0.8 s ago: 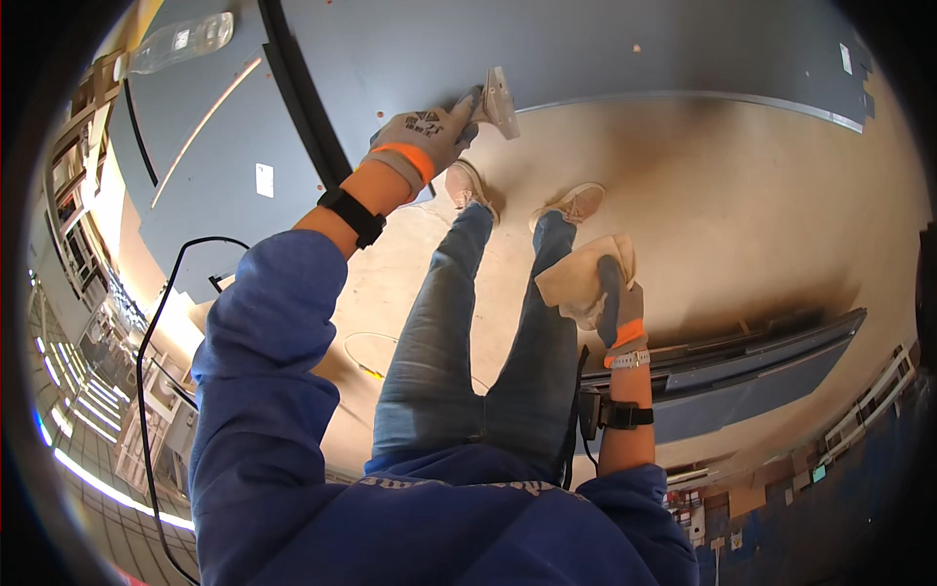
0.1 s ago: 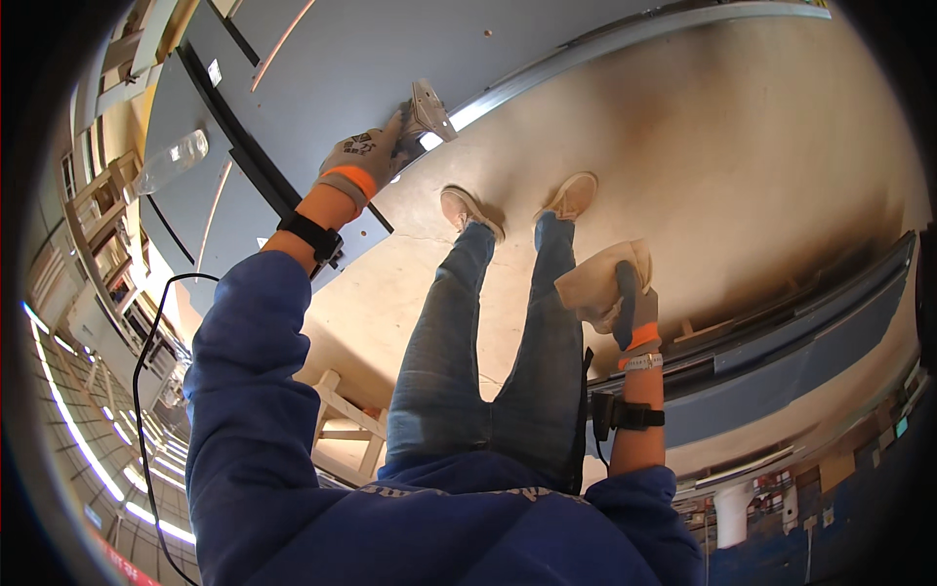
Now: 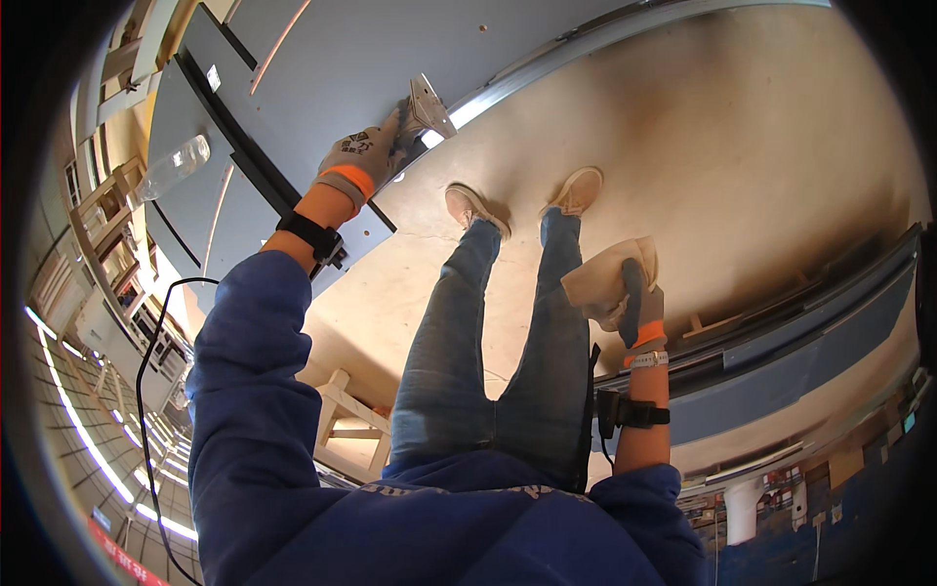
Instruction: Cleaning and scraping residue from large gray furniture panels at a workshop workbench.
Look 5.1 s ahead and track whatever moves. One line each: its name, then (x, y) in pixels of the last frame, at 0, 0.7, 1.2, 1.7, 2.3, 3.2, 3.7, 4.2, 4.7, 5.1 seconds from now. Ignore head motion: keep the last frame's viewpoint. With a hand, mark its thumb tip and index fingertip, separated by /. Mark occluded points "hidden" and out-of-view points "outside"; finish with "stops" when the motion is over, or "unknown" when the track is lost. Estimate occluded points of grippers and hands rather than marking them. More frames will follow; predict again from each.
metal scraper with yellow handle: (420, 113) (432, 113) (446, 98) (470, 80) (547, 29) outside outside outside hidden (753, 53)
beige cleaning cloth: (606, 280) (592, 282) (595, 282) (605, 284) (625, 272) (689, 267) (736, 192) (783, 160) (833, 165) (821, 120)
left hand: (397, 152)/(392, 117) (413, 150)/(408, 109) (426, 134)/(422, 97) (442, 117)/(442, 79) (520, 53)/(507, 35) outside outside outside (847, 75)/(829, 44) (750, 78)/(709, 66)
right hand: (634, 261)/(620, 278) (614, 261)/(605, 272) (620, 260)/(607, 272) (634, 267)/(619, 280) (650, 261)/(636, 266) (715, 260)/(699, 263) (769, 183)/(739, 193) (808, 152)/(781, 162) (849, 156)/(826, 166) (842, 116)/(812, 112)

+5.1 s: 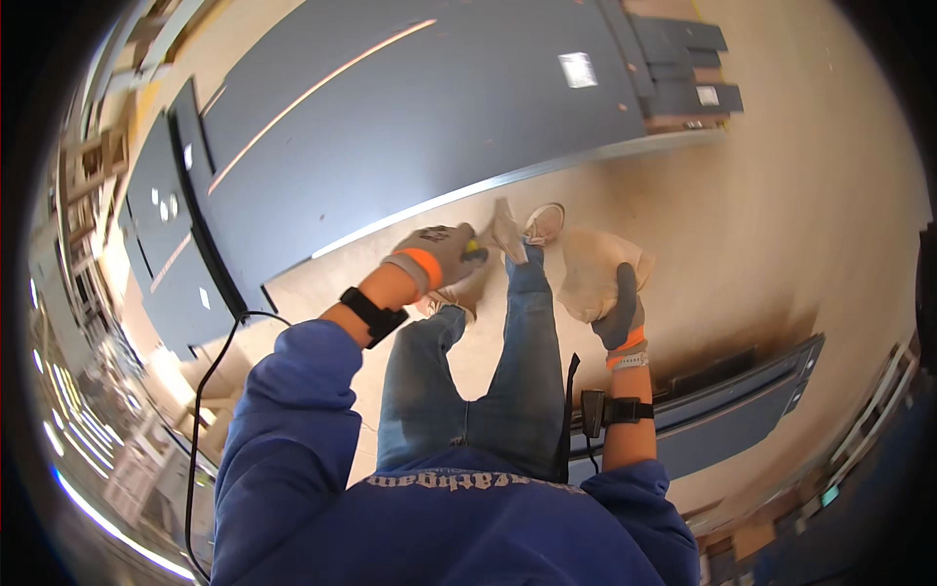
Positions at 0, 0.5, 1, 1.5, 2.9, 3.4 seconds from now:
metal scraper with yellow handle: (492, 237) (262, 417) (230, 348) (205, 292) (152, 253) (152, 253)
beige cleaning cloth: (602, 272) (278, 376) (246, 309) (252, 265) (241, 279) (286, 246)
clear plastic bottle with white cap: (150, 218) (150, 218) (150, 218) (150, 218) (158, 215) (189, 270)
left hand: (482, 259)/(460, 246) (276, 413)/(282, 410) (245, 355)/(242, 355) (216, 299)/(211, 300) (164, 225)/(151, 217) (204, 291)/(169, 255)
right hand: (623, 270)/(604, 262) (261, 366)/(259, 336) (237, 305)/(250, 289) (237, 250)/(260, 244) (234, 282)/(250, 266) (285, 252)/(301, 225)

